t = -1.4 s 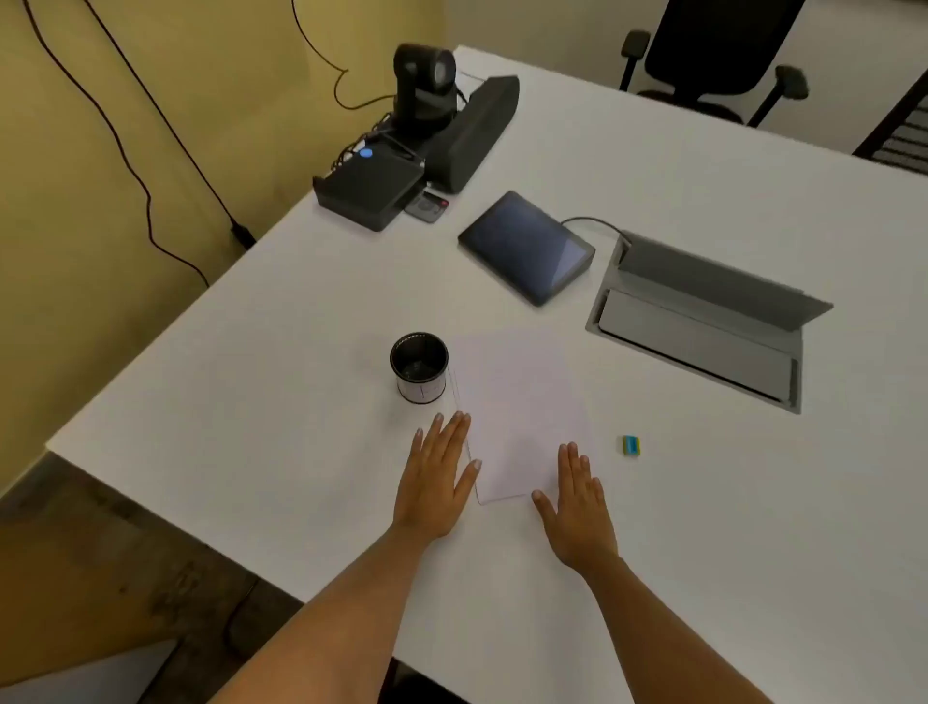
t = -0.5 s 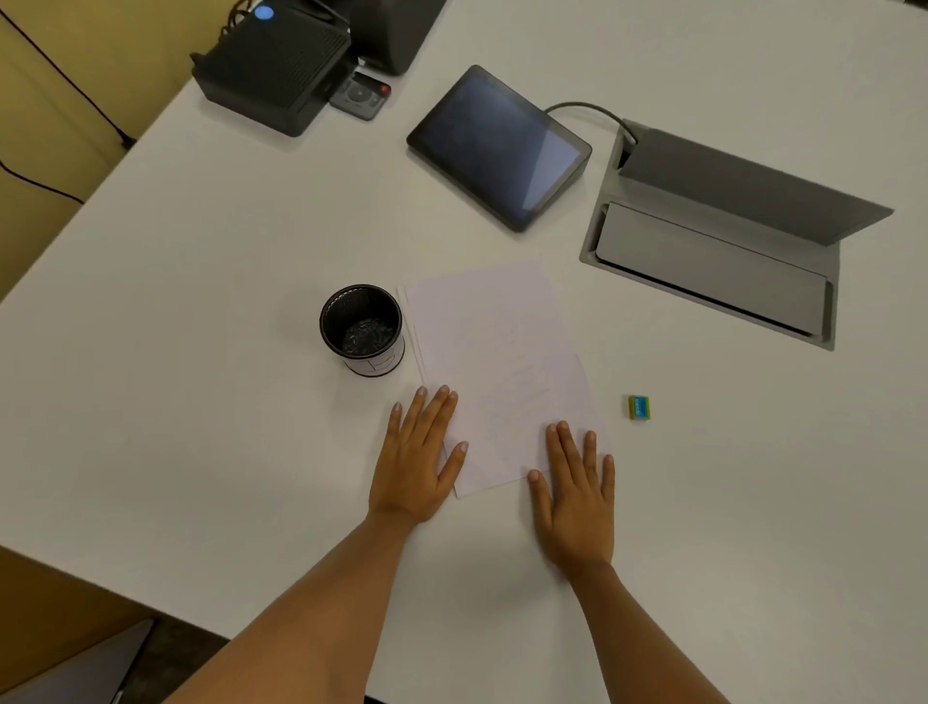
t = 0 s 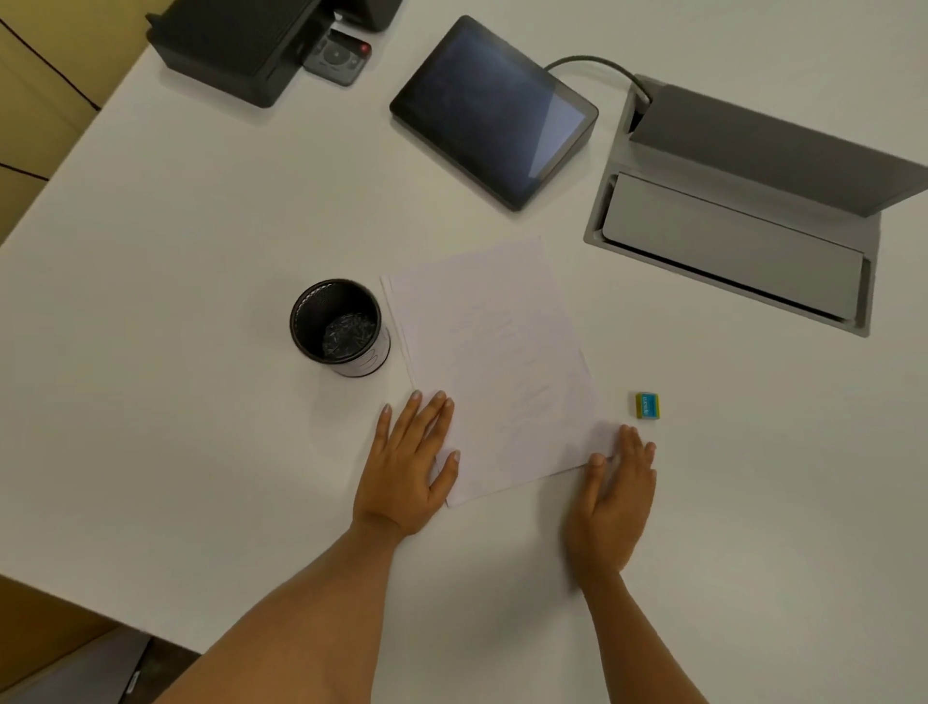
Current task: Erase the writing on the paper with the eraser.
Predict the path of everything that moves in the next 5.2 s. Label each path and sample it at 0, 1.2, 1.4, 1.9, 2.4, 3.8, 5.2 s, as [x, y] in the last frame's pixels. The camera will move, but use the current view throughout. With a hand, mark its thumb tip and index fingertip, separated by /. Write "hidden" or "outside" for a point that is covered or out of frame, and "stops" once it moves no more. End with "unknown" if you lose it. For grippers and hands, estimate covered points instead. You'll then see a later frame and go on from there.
small eraser with green and blue sleeve: [647, 405] [523, 452] [505, 460] [572, 424] [535, 447] [491, 468] [503, 435]
left hand: [451, 451]/[444, 402] [471, 470]/[451, 406] [471, 471]/[450, 405] stops
right hand: [604, 460]/[625, 430] [528, 460]/[534, 437] [502, 474]/[512, 451] [556, 439]/[564, 429] [533, 454]/[539, 444] [487, 478]/[492, 465] [496, 445]/[503, 442]

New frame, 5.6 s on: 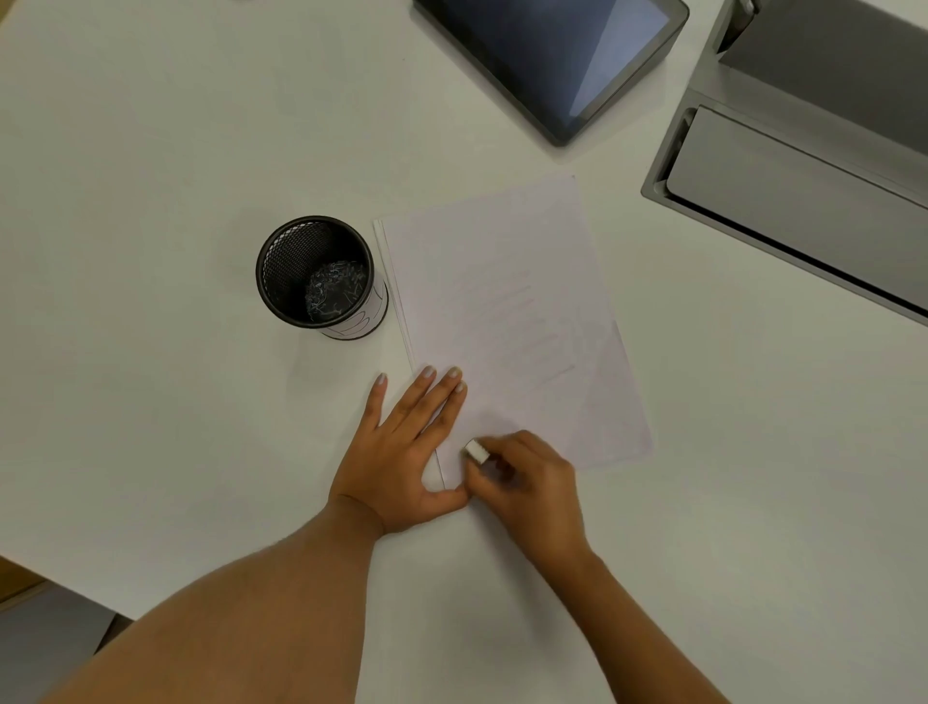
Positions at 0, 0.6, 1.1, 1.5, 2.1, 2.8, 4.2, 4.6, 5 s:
small eraser with green and blue sleeve: [477, 451] [570, 366] [596, 360] [521, 432] [628, 424] [499, 452] [571, 392] [491, 439] [548, 382]
left hand: [472, 473]/[458, 382] [474, 469]/[456, 380] [474, 469]/[457, 381] [474, 470]/[457, 382] [472, 470]/[456, 382] [472, 474]/[457, 383] [474, 454]/[430, 366] [483, 474]/[438, 374] [482, 475]/[439, 372]
right hand: [470, 462]/[475, 453] [560, 376]/[571, 368] [587, 369]/[595, 361] [529, 434]/[539, 425] [603, 433]/[616, 425] [489, 460]/[497, 448] [566, 396]/[574, 395] [489, 441]/[497, 430] [552, 378]/[561, 380]

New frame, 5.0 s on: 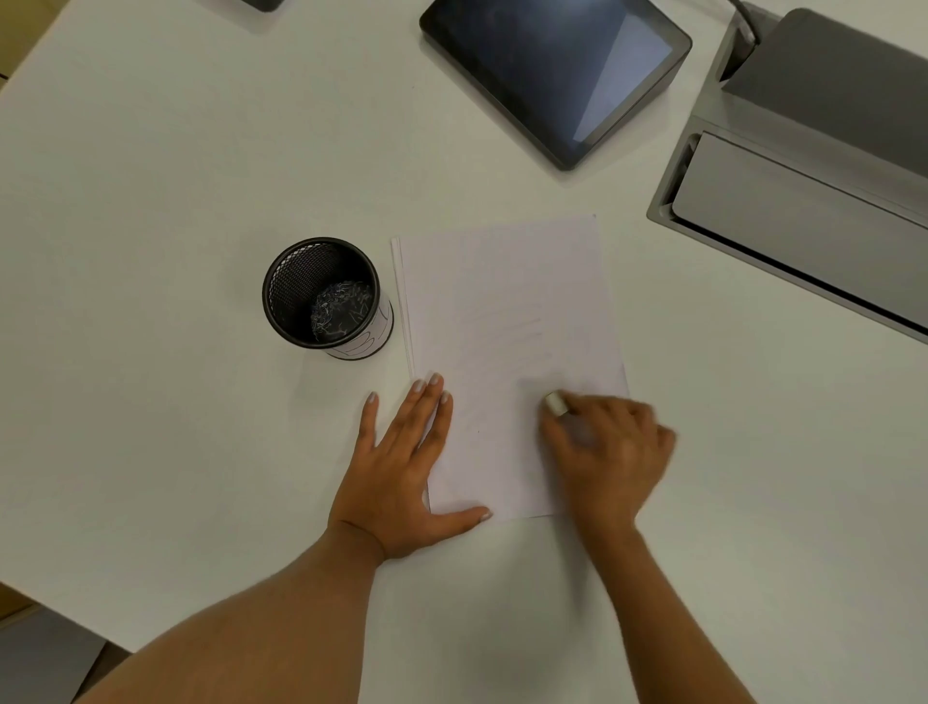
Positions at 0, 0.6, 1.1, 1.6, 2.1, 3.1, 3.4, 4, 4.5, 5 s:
small eraser with green and blue sleeve: [554, 404] [462, 479] [472, 456] [478, 439] [457, 457] [528, 386] [468, 444] [557, 372] [529, 373] [541, 345]
right hand: [558, 399]/[568, 402] [468, 468]/[480, 471] [492, 433]/[505, 435] [477, 432]/[491, 437] [471, 434]/[486, 439] [535, 376]/[554, 388] [473, 433]/[487, 441] [551, 374]/[568, 385] [537, 364]/[551, 372] [536, 346]/[552, 355]

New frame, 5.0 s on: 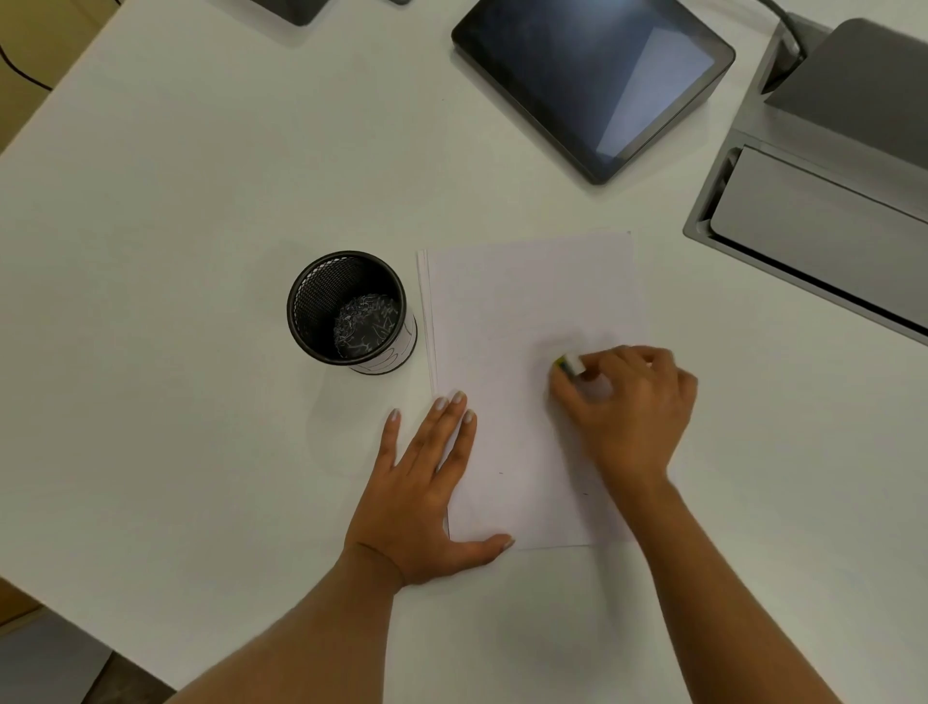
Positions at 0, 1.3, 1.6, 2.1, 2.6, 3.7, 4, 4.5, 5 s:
small eraser with green and blue sleeve: [570, 366] [489, 461] [556, 393] [565, 390] [539, 406] [539, 439] [532, 452] [591, 367] [558, 380]
white paper with pencil marks: [547, 392] [557, 395] [557, 396] [557, 395] [555, 396] [551, 403] [546, 418] stops
left hand: [508, 528]/[467, 413] [503, 514]/[469, 413] [501, 518]/[469, 412] [500, 517]/[469, 414] [500, 514]/[468, 413] [496, 501]/[471, 411] stops
right hand: [565, 367]/[581, 376] [487, 459]/[499, 448] [554, 393]/[569, 392] [542, 402]/[555, 404] [536, 404]/[549, 404] [534, 443]/[543, 432] [533, 457]/[540, 441] [580, 375]/[586, 376] [552, 382]/[561, 381]

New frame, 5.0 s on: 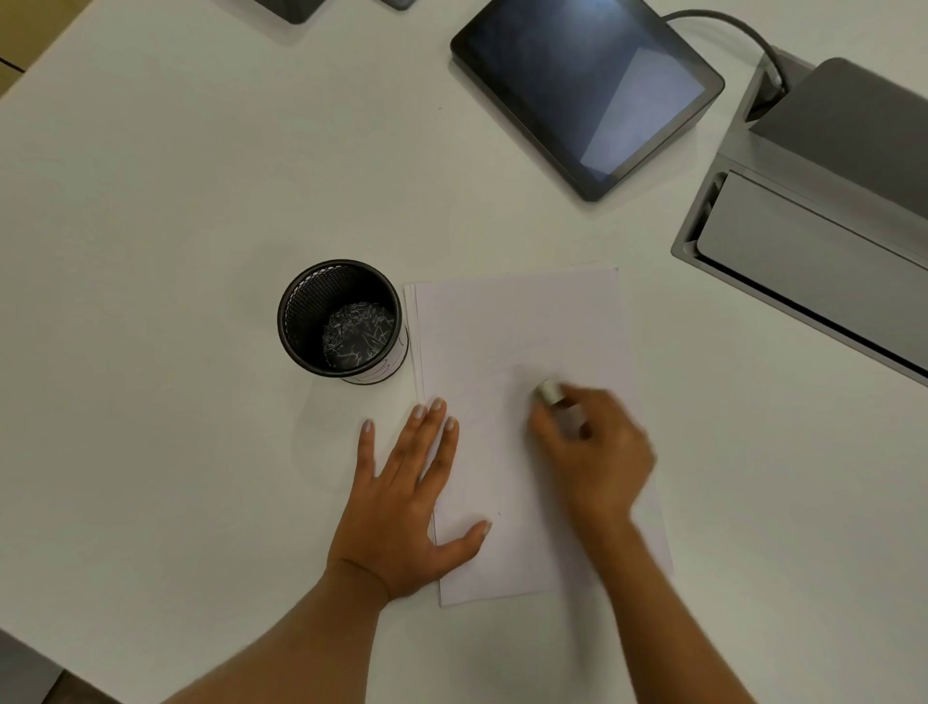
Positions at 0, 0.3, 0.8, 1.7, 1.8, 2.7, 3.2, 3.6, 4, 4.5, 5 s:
small eraser with green and blue sleeve: [548, 393] [550, 382] [575, 363] [579, 356] [531, 400] [549, 355] [529, 368] [564, 335] [550, 325] [577, 317] [487, 362]
right hand: [543, 396]/[551, 394] [549, 381]/[559, 378] [571, 362]/[582, 363] [566, 364]/[575, 367] [524, 401]/[533, 403] [526, 371]/[541, 374] [518, 371]/[530, 373] [557, 340]/[567, 345] [544, 333]/[555, 336] [555, 331]/[564, 333] [486, 362]/[495, 363]

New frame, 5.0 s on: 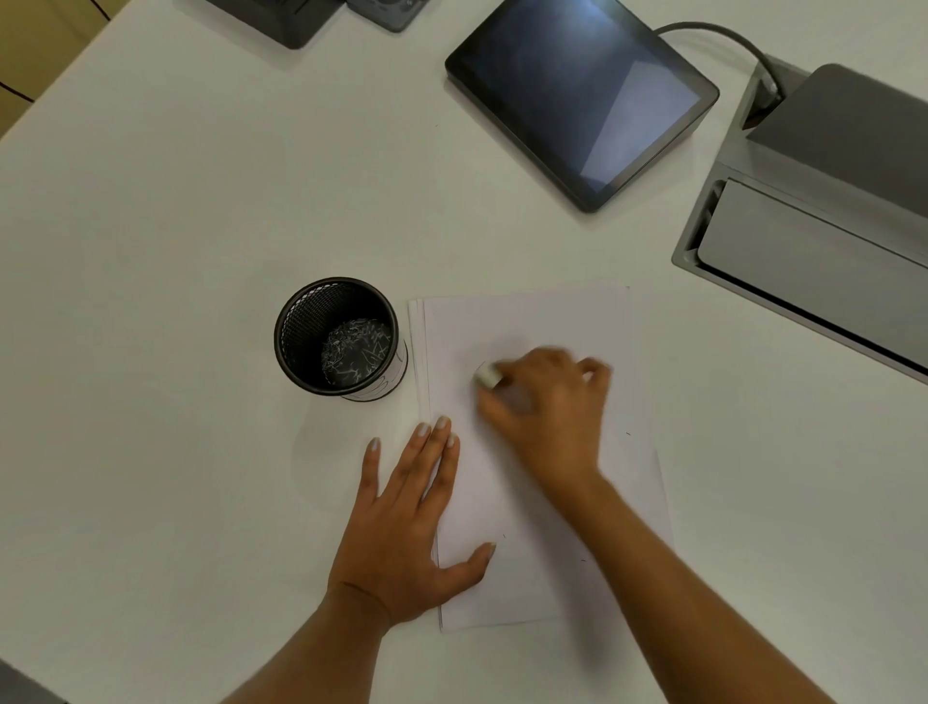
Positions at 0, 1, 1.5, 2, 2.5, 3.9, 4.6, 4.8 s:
small eraser with green and blue sleeve: [487, 376] [444, 390] [480, 422] [521, 397] [525, 436] [498, 313] [514, 400] [526, 406]
right hand: [486, 376]/[496, 377] [440, 394]/[449, 388] [492, 407]/[502, 409] [524, 402]/[533, 410] [541, 426]/[550, 429] [499, 315]/[511, 318] [508, 402]/[520, 401] [518, 408]/[532, 407]

